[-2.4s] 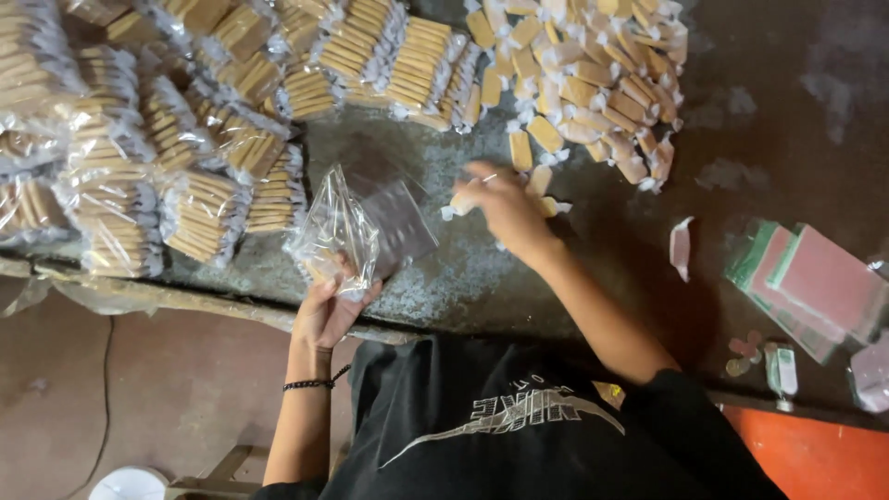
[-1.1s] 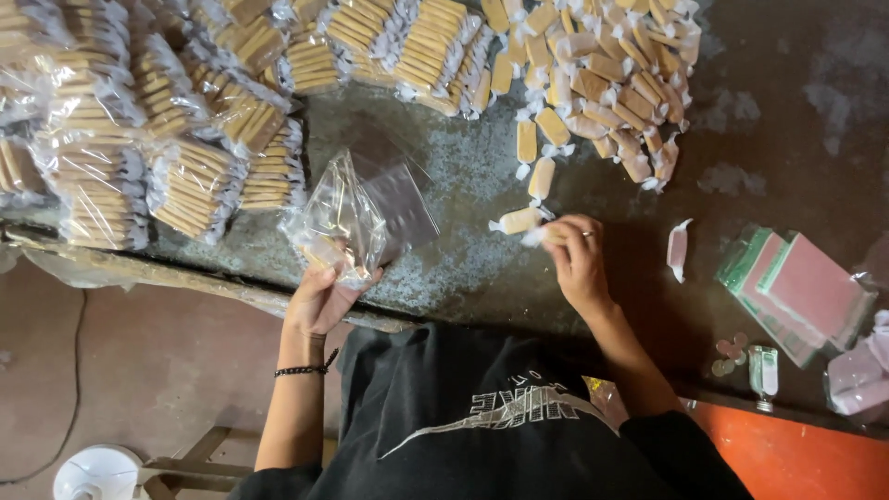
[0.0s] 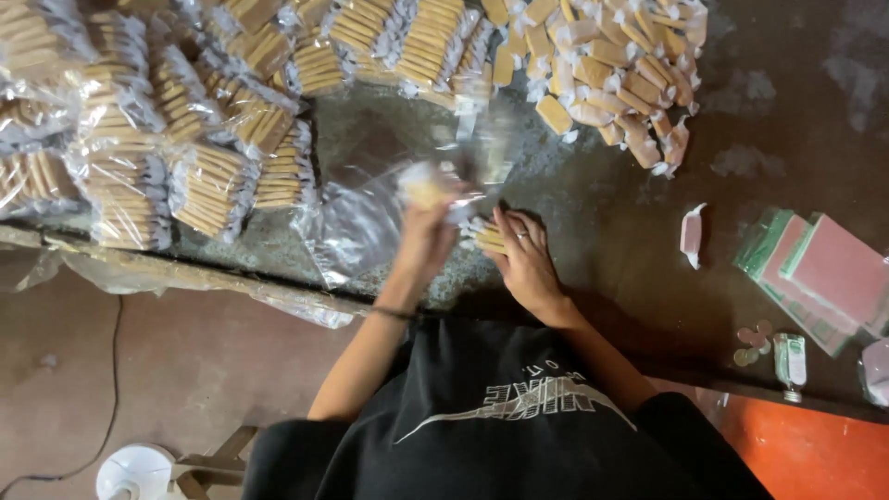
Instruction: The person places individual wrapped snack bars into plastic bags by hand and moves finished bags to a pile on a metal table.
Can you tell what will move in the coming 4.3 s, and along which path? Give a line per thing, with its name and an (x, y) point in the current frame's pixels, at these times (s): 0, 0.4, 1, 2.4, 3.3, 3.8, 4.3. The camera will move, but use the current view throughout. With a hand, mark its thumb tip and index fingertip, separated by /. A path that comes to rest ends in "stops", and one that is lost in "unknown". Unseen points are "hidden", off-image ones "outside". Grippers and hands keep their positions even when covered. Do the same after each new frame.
clear plastic bag of snack bars: (442, 174) (462, 181) (496, 241) (518, 275) (532, 286) (535, 270) (513, 278)
small stack of wrapped snack bars: (489, 236) (510, 234) (615, 223) (590, 295) (552, 298) hidden hidden
left hand: (457, 203)/(450, 187) (469, 208)/(471, 188) (482, 264)/(494, 244) (507, 286)/(512, 275) (528, 292)/(528, 279) (529, 288)/(525, 273) (490, 277)/(514, 258)
right hand: (484, 250)/(492, 214) (505, 234)/(522, 214) (600, 248)/(616, 206) (589, 301)/(596, 272) (560, 310)/(547, 285) (562, 282)/(549, 262) (547, 277)/(549, 253)

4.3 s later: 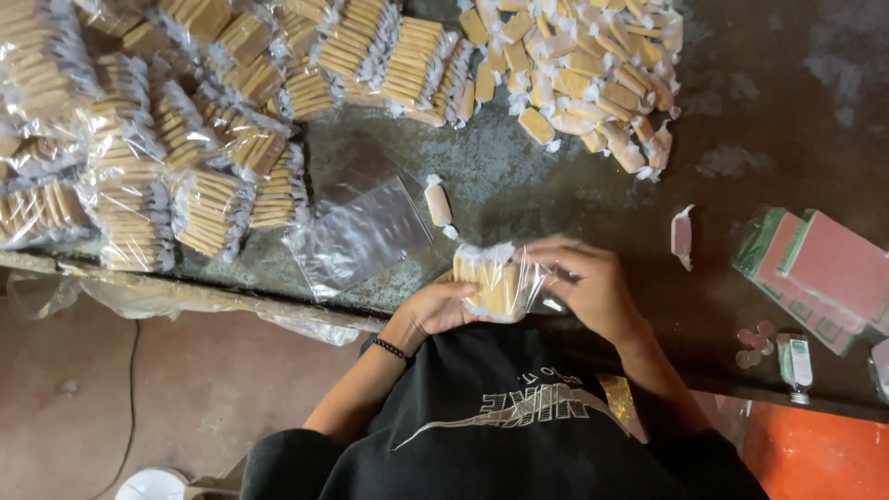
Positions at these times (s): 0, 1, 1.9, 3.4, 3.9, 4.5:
clear plastic bag of snack bars: (497, 282) (288, 266) (309, 259) (313, 267) (342, 260) (441, 270)
small stack of wrapped snack bars: hidden hidden (563, 185) (411, 208) (473, 238) (521, 266)
left hand: (476, 283)/(501, 264) (300, 267)/(323, 241) (310, 261)/(329, 234) (316, 262)/(331, 240) (341, 266)/(361, 242) (430, 279)/(444, 255)
right hand: (527, 278)/(526, 255) (538, 200)/(533, 183) (544, 194)/(554, 180) (420, 223)/(432, 207) (484, 251)/(481, 221) (527, 296)/(513, 262)

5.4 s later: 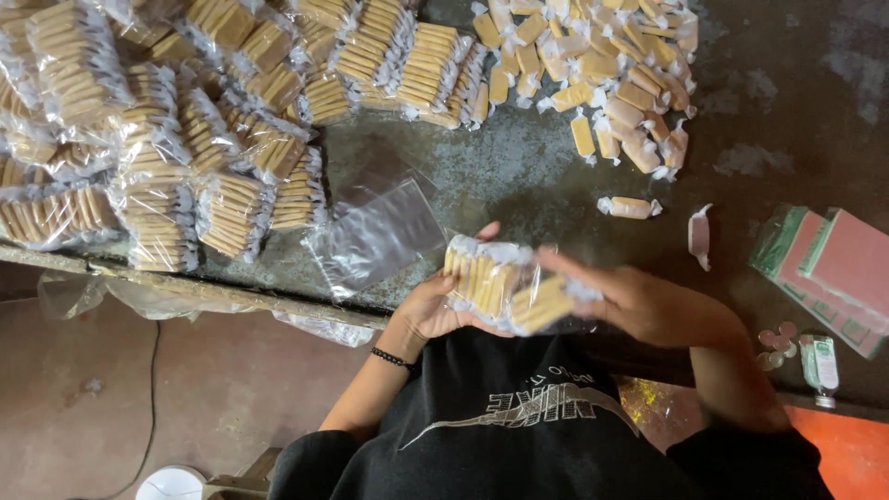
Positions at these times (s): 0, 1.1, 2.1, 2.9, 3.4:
clear plastic bag of snack bars: (503, 286) (501, 255) (506, 257) (508, 243) (479, 217)
left hand: (455, 278)/(495, 226) (398, 260)/(460, 207) (517, 234)/(525, 236) (496, 204)/(493, 206) (480, 248)/(463, 237)
right hand: (569, 313)/(534, 255) (567, 227)/(566, 201) (514, 268)/(516, 260) (532, 221)/(534, 222) (518, 242)/(522, 248)

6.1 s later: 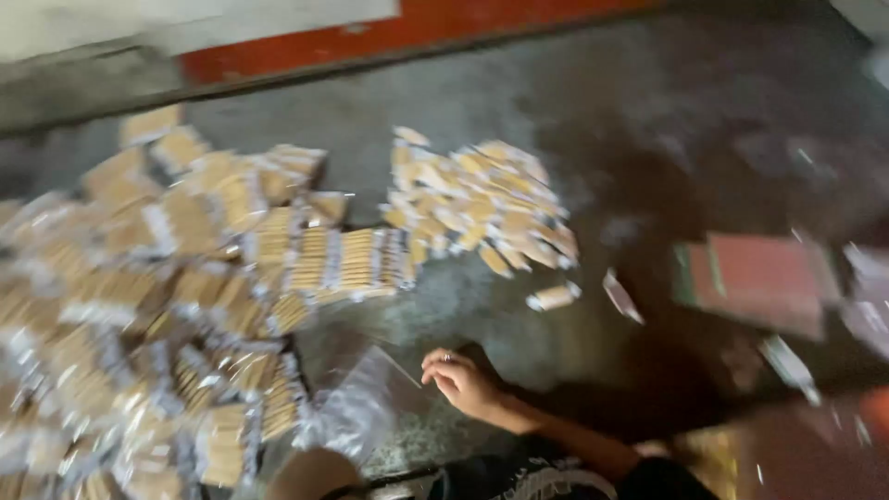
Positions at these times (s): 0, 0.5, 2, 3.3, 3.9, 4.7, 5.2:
wrapped snack bar: (553, 297) (553, 297) (523, 303) (620, 295) hidden hidden hidden
right hand: (444, 370)/(434, 379) (554, 312)/(556, 291) (516, 324)/(507, 317) (635, 296)/(634, 283) (534, 260)/(535, 256) (507, 314)/(497, 296) (508, 304)/(503, 291)

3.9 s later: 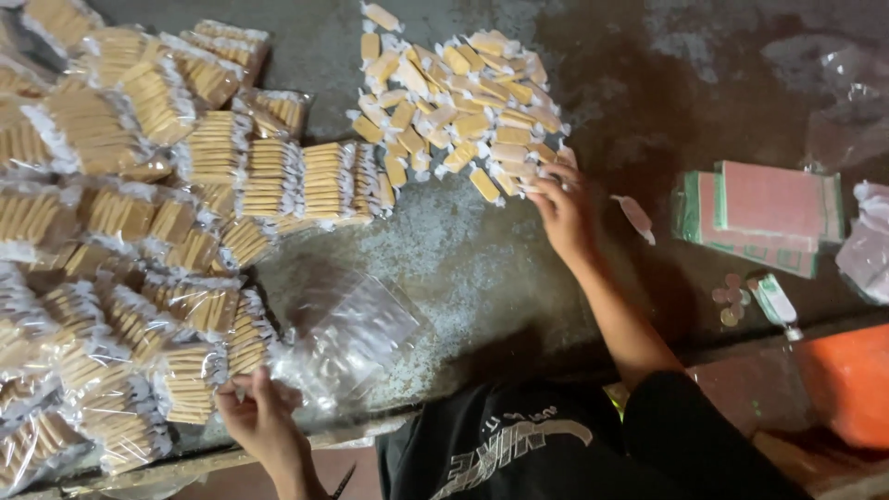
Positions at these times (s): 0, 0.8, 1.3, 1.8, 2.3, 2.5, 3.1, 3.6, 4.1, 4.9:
clear plastic bag of snack bars: (328, 356) (336, 345) (338, 344) (335, 338) (344, 328) (336, 291) (403, 258) (378, 263) (412, 262) (393, 253)
small stack of wrapped snack bars: hidden (496, 225) (504, 216) (473, 250) (548, 230) (491, 249) (453, 282) (462, 284) (471, 295) (477, 274)
left hand: (256, 373)/(254, 385) (294, 372)/(295, 355) (297, 363)/(297, 346) (302, 366)/(289, 348) (313, 352)/(295, 331) (382, 303)/(375, 278) (435, 277)/(445, 260) (437, 285)/(440, 253) (459, 296)/(463, 258) (451, 284)/(456, 255)
right hand: (538, 190)/(539, 185) (502, 248)/(493, 228) (504, 237)/(500, 223) (479, 263)/(477, 243) (547, 239)/(544, 221) (491, 262)/(488, 227) (459, 298)/(458, 259) (468, 291)/(471, 270) (468, 299)/(466, 279) (496, 278)/(489, 262)

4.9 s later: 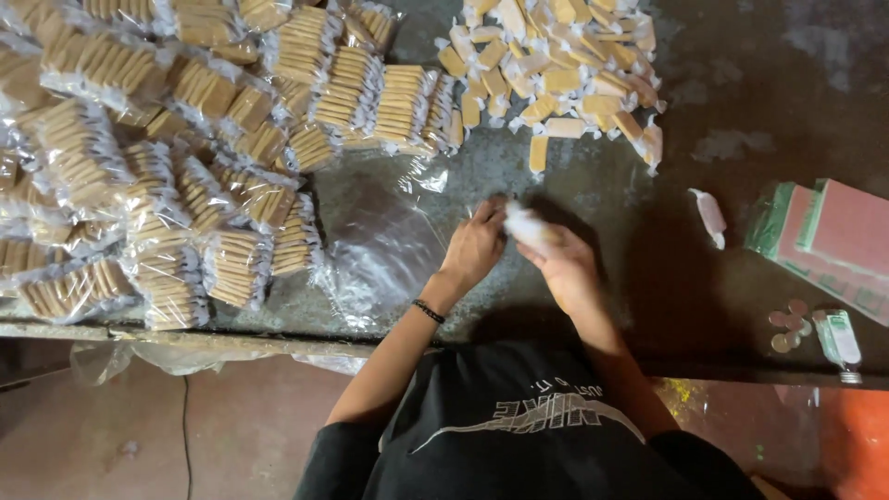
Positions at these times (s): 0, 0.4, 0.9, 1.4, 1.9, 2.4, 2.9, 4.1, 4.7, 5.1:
clear plastic bag of snack bars: (447, 192) (449, 197) (453, 195) (524, 213) (518, 238) (524, 280) (528, 293) (345, 277) (353, 290) (353, 288)
small stack of wrapped snack bars: (529, 229) (522, 245) (519, 242) (525, 230) (494, 230) (517, 278) (511, 288) hidden hidden hidden
wrapped snack bar: hidden hidden hidden hidden hidden hidden hidden (556, 165) (566, 163) (577, 160)
left hand: (498, 236)/(510, 208) (498, 245)/(511, 206) (494, 246)/(507, 208) (547, 295)/(555, 281) (522, 239)/(518, 223) (500, 234)/(518, 263) (516, 303)/(530, 293) (326, 301)/(341, 283) (331, 310)/(347, 292) (330, 310)/(346, 293)
right hand: (549, 237)/(544, 221) (521, 254)/(535, 229) (511, 254)/(523, 231) (517, 247)/(534, 218) (507, 249)/(519, 225) (510, 295)/(521, 251) (528, 291)/(509, 250) (589, 196)/(585, 183) (564, 178)/(567, 177) (588, 166)/(589, 154)

